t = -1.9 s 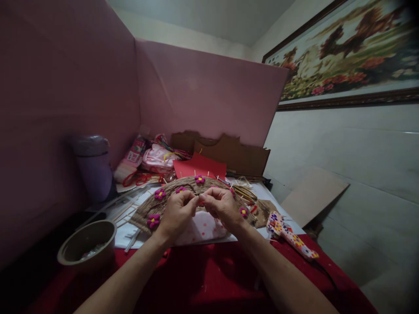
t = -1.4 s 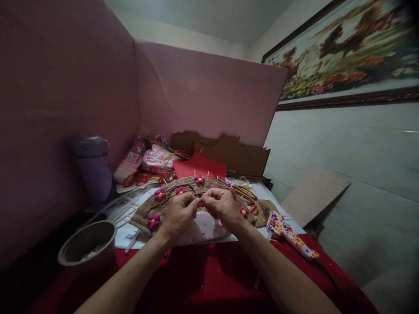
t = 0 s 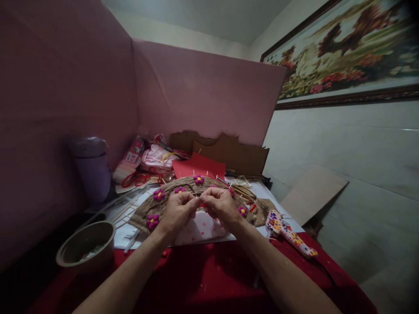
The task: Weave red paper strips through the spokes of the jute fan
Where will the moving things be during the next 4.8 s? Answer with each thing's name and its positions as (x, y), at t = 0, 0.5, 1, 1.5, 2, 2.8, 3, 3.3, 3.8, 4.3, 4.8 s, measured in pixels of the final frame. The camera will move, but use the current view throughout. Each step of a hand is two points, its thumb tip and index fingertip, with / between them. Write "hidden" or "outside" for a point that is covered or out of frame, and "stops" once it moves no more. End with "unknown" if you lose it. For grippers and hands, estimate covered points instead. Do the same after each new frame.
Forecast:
left hand: (203, 197)/(195, 209) (204, 196)/(194, 208) (206, 198)/(195, 210) (204, 197)/(194, 209) (200, 193)/(196, 202) (203, 195)/(199, 217) (207, 202)/(201, 216) (207, 202)/(204, 216) (199, 195)/(198, 205) (195, 192)/(192, 207) (198, 196)/(197, 202)

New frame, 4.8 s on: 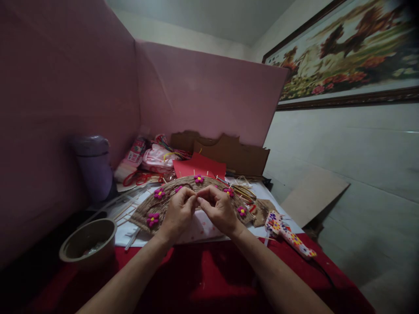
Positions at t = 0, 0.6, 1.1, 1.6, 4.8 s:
left hand: (198, 196)/(196, 201) (194, 197)/(198, 200) (198, 192)/(193, 207) (196, 196)/(196, 201) (198, 182)/(195, 197)

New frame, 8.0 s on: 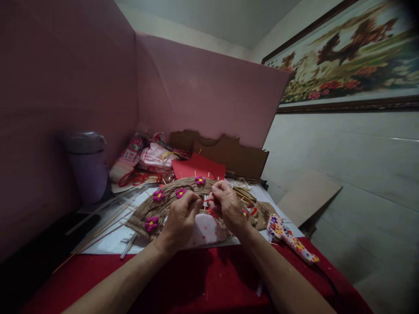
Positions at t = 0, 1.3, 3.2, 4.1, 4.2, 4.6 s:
thin red paper strip: (209, 198) (200, 201) (207, 199) stops
left hand: (201, 200)/(200, 208) (196, 202)/(199, 205) (176, 189)/(167, 179) (175, 185)/(167, 179) (176, 187)/(169, 179) (173, 198)/(174, 180)
right hand: (212, 186)/(214, 193) (199, 202)/(201, 205) (205, 198)/(208, 201) stops

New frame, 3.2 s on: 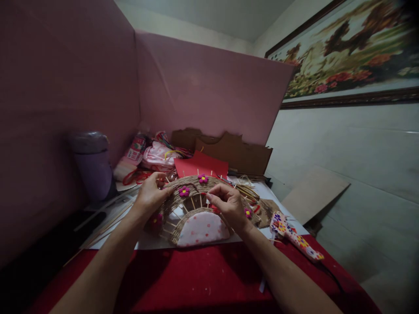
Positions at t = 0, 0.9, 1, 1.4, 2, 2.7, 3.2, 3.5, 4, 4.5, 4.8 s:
thin red paper strip: (209, 196) (208, 196) (209, 197) (208, 197) (206, 195) (206, 195) (206, 194) (211, 190) (228, 181) (238, 182) (244, 173)
left hand: (178, 187)/(170, 177) (177, 183)/(170, 177) (178, 185)/(172, 178) (175, 195)/(176, 178) (180, 184)/(175, 180) (180, 183)/(175, 180) (167, 175)/(165, 173) (149, 168)/(148, 168) (175, 178)/(166, 180) (174, 184)/(169, 186) (172, 179)/(166, 184)
right hand: (207, 195)/(209, 199) (207, 195)/(209, 199) (207, 195)/(209, 199) (207, 195)/(209, 199) (207, 195)/(209, 199) (206, 196)/(208, 200) (207, 195)/(209, 199) (212, 190)/(214, 195) (230, 180)/(230, 183) (242, 175)/(241, 178) (246, 175)/(245, 177)

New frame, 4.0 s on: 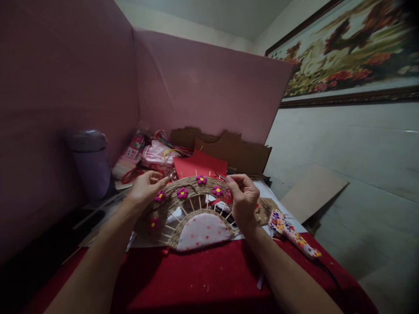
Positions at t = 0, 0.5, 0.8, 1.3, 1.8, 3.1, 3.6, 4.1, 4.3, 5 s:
thin red paper strip: (227, 180) (237, 180) (243, 172) (231, 177) (230, 178) (228, 179) (226, 179) (223, 181) stops
left hand: (173, 177)/(165, 179) (173, 182)/(167, 185) (170, 177)/(165, 182) (163, 193)/(153, 188) (162, 207)/(154, 190) (160, 206)/(153, 188) (152, 216)/(150, 197) (155, 210)/(150, 197) (156, 213)/(151, 195) (161, 208)/(153, 192)
right hand: (228, 178)/(228, 181) (241, 174)/(240, 177) (245, 173)/(244, 176) (234, 177)/(233, 181) (233, 178)/(232, 181) (230, 180)/(230, 182) (228, 181)/(228, 184) (226, 183)/(226, 184) stops

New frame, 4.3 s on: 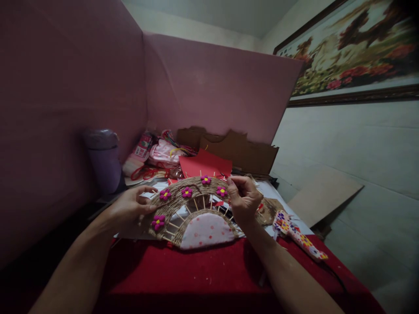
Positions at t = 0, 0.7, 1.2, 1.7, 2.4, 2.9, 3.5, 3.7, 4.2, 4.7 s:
thin red paper strip: (227, 179) (226, 180) (225, 180) (223, 180) (222, 181) (220, 180) (223, 178) (226, 176) (231, 174) (252, 166)
left hand: (162, 207)/(158, 191) (167, 203)/(159, 189) (170, 203)/(162, 187) (174, 194)/(167, 176) (185, 183)/(178, 175) (191, 185)/(190, 171) (200, 187)/(199, 172) (199, 187)/(200, 172) (204, 190)/(200, 172) (199, 177)/(199, 172)
right hand: (229, 182)/(228, 183) (227, 183)/(226, 183) (227, 183)/(225, 184) (224, 185)/(223, 185) (224, 187)/(222, 186) (222, 188)/(220, 187) (224, 186)/(222, 185) (228, 183)/(226, 183) (233, 179)/(232, 179) (254, 169)/(253, 171)

